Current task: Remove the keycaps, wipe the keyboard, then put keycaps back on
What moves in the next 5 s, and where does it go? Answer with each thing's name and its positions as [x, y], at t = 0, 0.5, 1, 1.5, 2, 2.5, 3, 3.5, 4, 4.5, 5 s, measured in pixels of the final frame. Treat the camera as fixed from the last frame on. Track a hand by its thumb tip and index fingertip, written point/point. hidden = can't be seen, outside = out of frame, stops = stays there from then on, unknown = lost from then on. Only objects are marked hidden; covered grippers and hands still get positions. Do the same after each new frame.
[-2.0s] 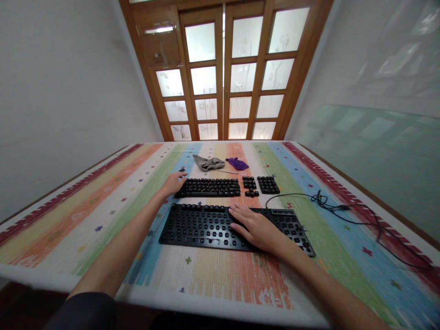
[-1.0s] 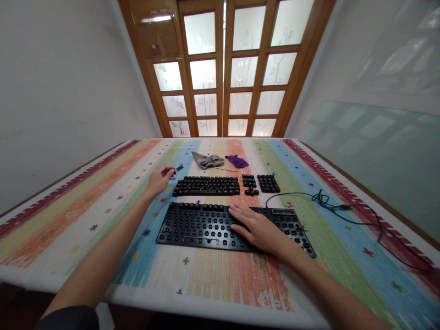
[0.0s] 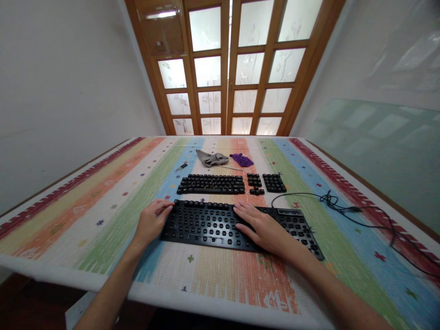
black keycap: hidden hidden hidden hidden hidden hidden hidden [189, 175] [189, 175] [189, 173] [181, 192]
left hand: [172, 207]/[174, 207] [172, 206]/[175, 206] [177, 209]/[178, 209] [179, 214]/[180, 208] [178, 213]/[179, 208] [181, 213]/[178, 211] [179, 206]/[175, 214] [183, 176]/[184, 173] [190, 174]/[188, 177] [189, 172]/[188, 174] [181, 194]/[181, 192]

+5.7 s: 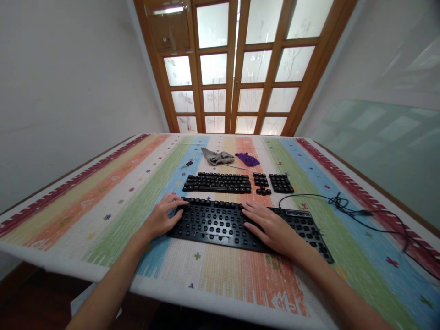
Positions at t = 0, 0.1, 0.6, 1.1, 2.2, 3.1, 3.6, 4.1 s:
right hand: [247, 225]/[239, 213] [248, 225]/[239, 213] [243, 212]/[238, 209] [207, 183]/[207, 184] [201, 175]/[200, 175] [198, 178]/[200, 177] stops

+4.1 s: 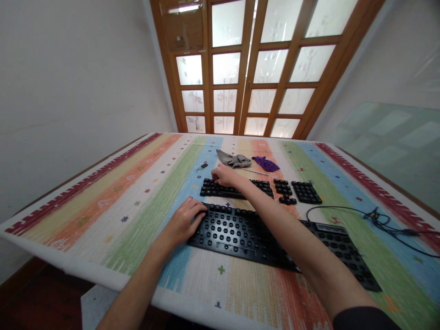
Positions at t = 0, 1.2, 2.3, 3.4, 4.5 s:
black keycap: [214, 180] [216, 178] [215, 189] [209, 209] [211, 209]
right hand: [217, 182]/[214, 181] [218, 178]/[217, 178] [216, 191]/[212, 188] [213, 215]/[210, 215] [214, 215]/[213, 217]

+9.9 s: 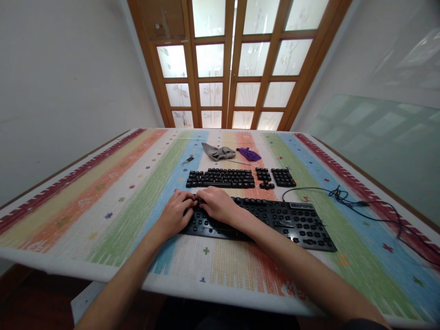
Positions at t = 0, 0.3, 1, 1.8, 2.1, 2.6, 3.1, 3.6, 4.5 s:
left hand: [193, 207]/[195, 210] [193, 206]/[199, 204] [193, 208]/[202, 205] [195, 211]/[201, 211] [194, 212]/[203, 210] [202, 215]/[205, 200] [205, 217]/[205, 201] [205, 215]/[205, 197] [204, 215]/[204, 196]
right hand: [201, 204]/[197, 203] [201, 206]/[199, 203] [203, 203]/[198, 204] [199, 211]/[199, 207] [201, 208]/[200, 205] [217, 175]/[213, 174] [211, 168]/[209, 168] [210, 169]/[210, 169] [211, 179]/[211, 177]

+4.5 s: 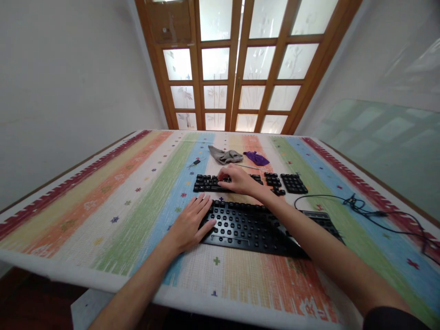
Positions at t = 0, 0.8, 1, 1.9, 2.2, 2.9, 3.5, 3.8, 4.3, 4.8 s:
black keycap: [219, 181] [216, 205] [215, 205] [213, 203] [214, 201] hidden hidden hidden hidden hidden
black keycap: [222, 174] [222, 174] [222, 174] [222, 174] [222, 174] [222, 174] [221, 174] [220, 172] [222, 168] [225, 202]
left hand: [213, 222]/[213, 201] [214, 225]/[217, 205] [214, 225]/[217, 207] [218, 229]/[220, 213] [218, 228]/[219, 204] [220, 230]/[219, 204] [222, 236]/[220, 204] [222, 239]/[220, 205] [223, 239]/[220, 205] [221, 232]/[219, 204]
right hand: [219, 184]/[219, 182] [216, 210]/[216, 211] [216, 210]/[215, 211] [216, 214]/[213, 213] [221, 198]/[219, 199] [222, 174]/[220, 174] [222, 172]/[219, 173] [220, 173]/[218, 173] [223, 171]/[220, 169] [226, 205]/[222, 201]

